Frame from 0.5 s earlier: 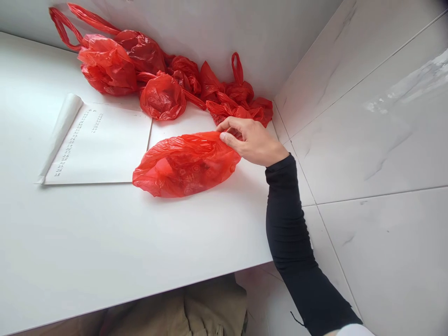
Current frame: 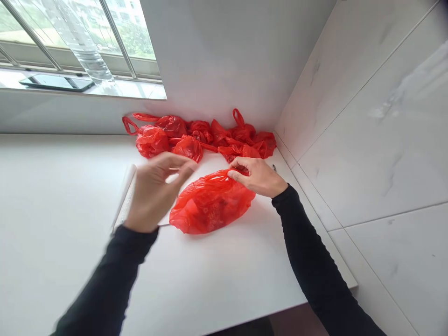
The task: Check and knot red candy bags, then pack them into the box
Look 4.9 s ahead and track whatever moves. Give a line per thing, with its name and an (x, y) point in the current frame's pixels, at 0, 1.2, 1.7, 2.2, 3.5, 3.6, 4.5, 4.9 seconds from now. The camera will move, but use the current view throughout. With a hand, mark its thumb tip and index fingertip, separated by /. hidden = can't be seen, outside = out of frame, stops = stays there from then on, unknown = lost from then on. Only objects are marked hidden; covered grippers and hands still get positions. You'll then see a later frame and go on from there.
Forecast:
red plastic candy bag: (210, 203) (207, 190) (209, 209) (210, 204) (202, 205) (203, 207) (215, 208) (213, 207)
right hand: (230, 173)/(231, 175) (221, 176)/(208, 177) (223, 209)/(220, 190) (212, 203)/(217, 200) (222, 198)/(221, 199) (224, 210)/(225, 217) (227, 194)/(226, 194) (232, 204)/(229, 209)

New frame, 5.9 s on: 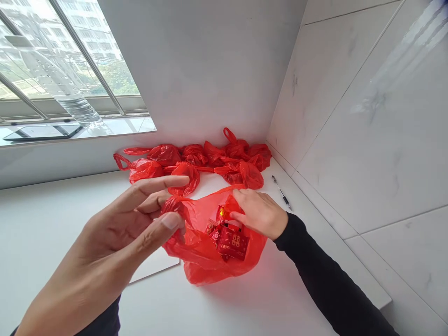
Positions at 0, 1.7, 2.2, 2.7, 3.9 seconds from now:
red plastic candy bag: (221, 239) hidden hidden (233, 251) (219, 248)

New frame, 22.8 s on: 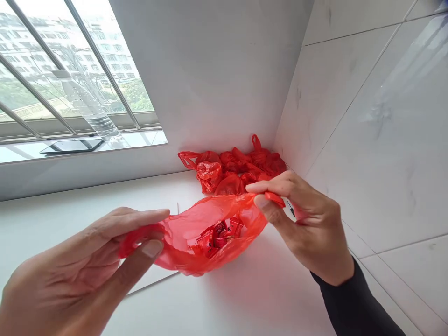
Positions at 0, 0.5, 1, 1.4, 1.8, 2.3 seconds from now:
red plastic candy bag: (214, 233) (229, 259) (226, 295) (233, 287) (226, 261) (233, 273)
left hand: (171, 244)/(160, 222) (229, 276)/(228, 222) (187, 210)/(189, 247) (223, 248)/(230, 230) (209, 225)/(218, 244) (262, 284)/(242, 293)
right hand: (256, 202)/(247, 193) (233, 241)/(228, 245) (282, 235)/(268, 234) (239, 252)/(222, 255) (255, 231)/(248, 209) (235, 252)/(218, 246)

